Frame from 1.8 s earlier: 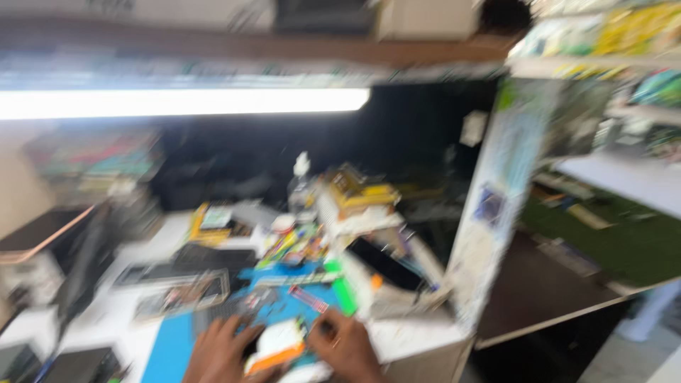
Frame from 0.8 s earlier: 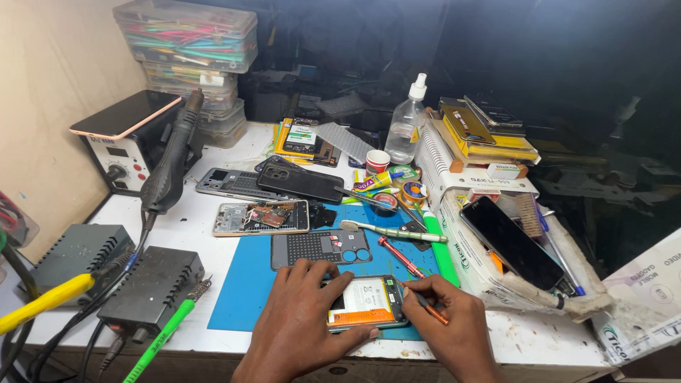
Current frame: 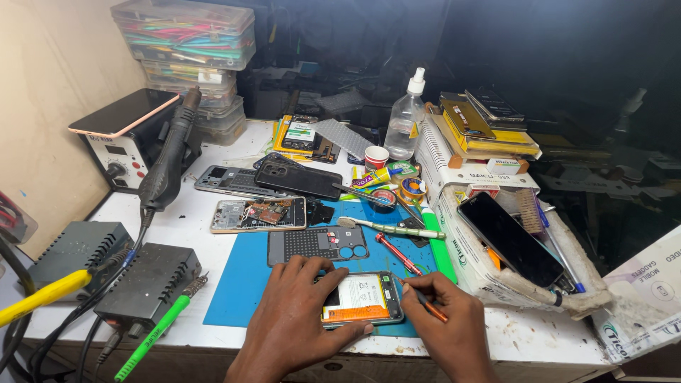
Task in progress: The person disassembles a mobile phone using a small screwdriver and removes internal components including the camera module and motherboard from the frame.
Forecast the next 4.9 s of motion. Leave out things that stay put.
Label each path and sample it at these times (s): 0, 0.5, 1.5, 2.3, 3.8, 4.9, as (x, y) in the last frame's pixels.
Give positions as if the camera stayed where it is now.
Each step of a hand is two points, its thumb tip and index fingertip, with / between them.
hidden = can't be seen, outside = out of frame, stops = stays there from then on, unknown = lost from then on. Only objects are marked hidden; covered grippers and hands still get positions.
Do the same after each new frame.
small orange screwdriver: (427, 303) (426, 307) (426, 306) (415, 302) hidden (411, 301)
left hand: (368, 333)/(343, 275) (369, 334)/(343, 276) (369, 334)/(342, 274) (367, 337)/(342, 274) (367, 338)/(341, 280) (299, 257)/(302, 252)
right hand: (406, 293)/(410, 288) (405, 295)/(410, 292) (405, 294)/(411, 291) (394, 298)/(395, 283) (405, 247)/(414, 241) (372, 349)/(392, 274)

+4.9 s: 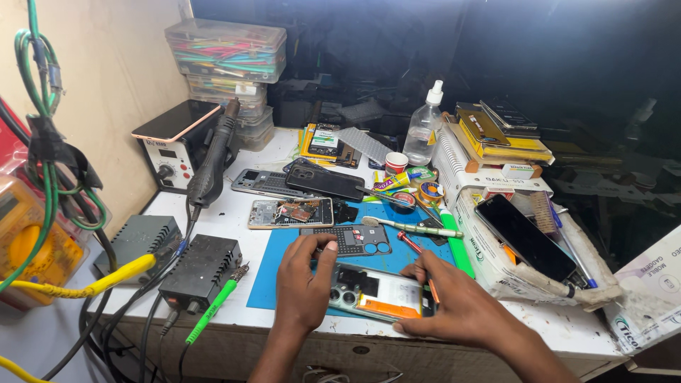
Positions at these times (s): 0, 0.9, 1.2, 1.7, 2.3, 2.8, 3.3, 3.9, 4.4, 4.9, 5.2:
opened phone with white and orange battery: (381, 295) (415, 286) (417, 291) (417, 289) stops
small orange screwdriver: (432, 287) (460, 312) (470, 319) (464, 282) (452, 280) (451, 281) (453, 282) (456, 282) (454, 278) (448, 273) (451, 273)
left hand: (332, 245)/(333, 243) (378, 286)/(365, 261) (389, 302)/(374, 260) (422, 312)/(387, 254) stops
right hand: (398, 329)/(414, 264) (400, 317)/(459, 290) (427, 309)/(467, 292) (436, 273)/(438, 265) (433, 273)/(436, 272) (431, 275)/(435, 272) (434, 273)/(437, 273) (434, 272)/(436, 271) (431, 269)/(435, 269) (428, 264)/(430, 263) (429, 263)/(432, 264)

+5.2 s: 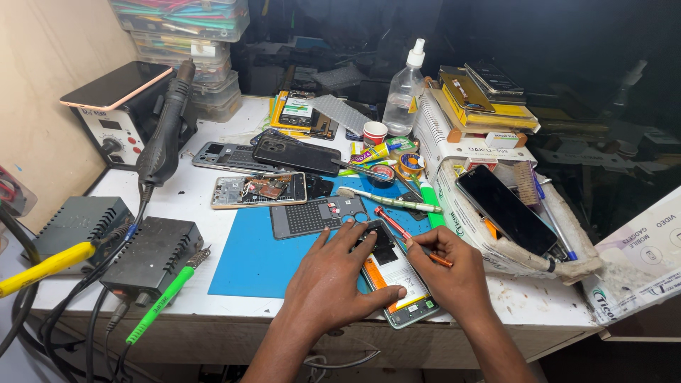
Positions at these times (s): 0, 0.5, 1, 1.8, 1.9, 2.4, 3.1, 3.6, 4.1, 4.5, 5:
opened phone with white and orange battery: (392, 273) (392, 273) (392, 273) (398, 276) (394, 276) (393, 277) (391, 273) (380, 275) stops
small orange screwdriver: (433, 255) (428, 250) (422, 246) (426, 249) (426, 247) (434, 247) (445, 249) (387, 262) stops
left hand: (402, 297)/(367, 238) (402, 295)/(366, 237) (401, 296)/(366, 237) (388, 261)/(374, 226) (384, 245)/(380, 226) (391, 230)/(390, 225) (341, 185)/(333, 200) (341, 256)/(339, 228) stops
right hand: (410, 245)/(413, 246) (405, 241)/(408, 242) (402, 238)/(404, 236) (405, 240)/(408, 239) (404, 240)/(408, 239) (415, 236)/(415, 237) (422, 232)/(424, 231) (364, 255)/(367, 249) stops

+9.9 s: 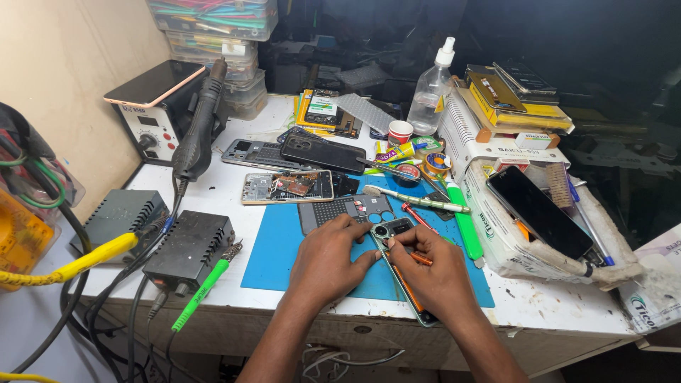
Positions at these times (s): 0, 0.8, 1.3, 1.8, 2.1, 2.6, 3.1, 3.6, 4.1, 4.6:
small orange screwdriver: (416, 256) (418, 256) (412, 252) (417, 254) (417, 255) (414, 253) (420, 251) (415, 254) (414, 254) (440, 244)
left hand: (378, 257)/(368, 227) (377, 258)/(367, 228) (378, 256)/(368, 226) (378, 256)/(370, 227) (377, 257)/(369, 228) (375, 252)/(370, 226) (373, 236)/(369, 236) (366, 240)/(365, 230) (355, 232)/(358, 224) (338, 209)/(340, 211)
right hand: (391, 245)/(392, 246) (394, 243)/(394, 246) (390, 242)/(393, 244) (394, 242)/(395, 247) (394, 242)/(395, 247) (391, 242)/(394, 246) (400, 238)/(399, 242) (393, 243)/(396, 244) (392, 245)/(394, 244) (415, 229)/(410, 231)

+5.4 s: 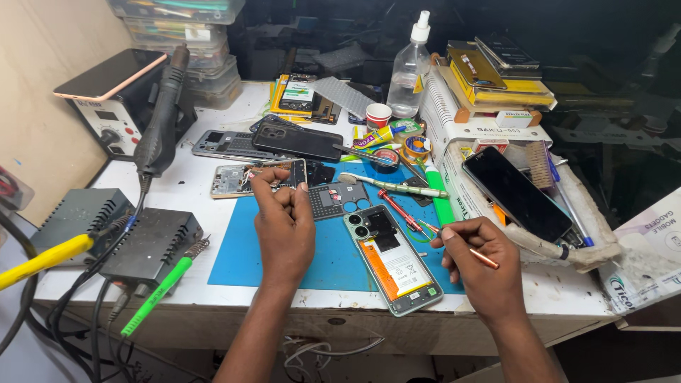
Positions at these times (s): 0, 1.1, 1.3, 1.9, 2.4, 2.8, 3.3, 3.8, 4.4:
opened phone with white and orange battery: (393, 260) (394, 264) (397, 273) (388, 266) stops
small orange screwdriver: (471, 251) (440, 281) (457, 280) (458, 266) (482, 279) (473, 281) hidden hidden hidden
left hand: (302, 188)/(286, 174) (290, 187)/(271, 175) (297, 189)/(289, 181) (334, 202)/(328, 200) (348, 196)/(314, 175) (335, 189)/(318, 174) (335, 175)/(321, 180) (322, 175)/(321, 170) (317, 174)/(317, 168)
right hand: (448, 234)/(446, 233) (392, 301)/(433, 264) (409, 317)/(441, 271) (419, 306)/(444, 263) (445, 287)/(453, 272) (437, 284)/(446, 274) (445, 248)/(434, 221) (375, 218)/(382, 198) (337, 213)/(344, 193)

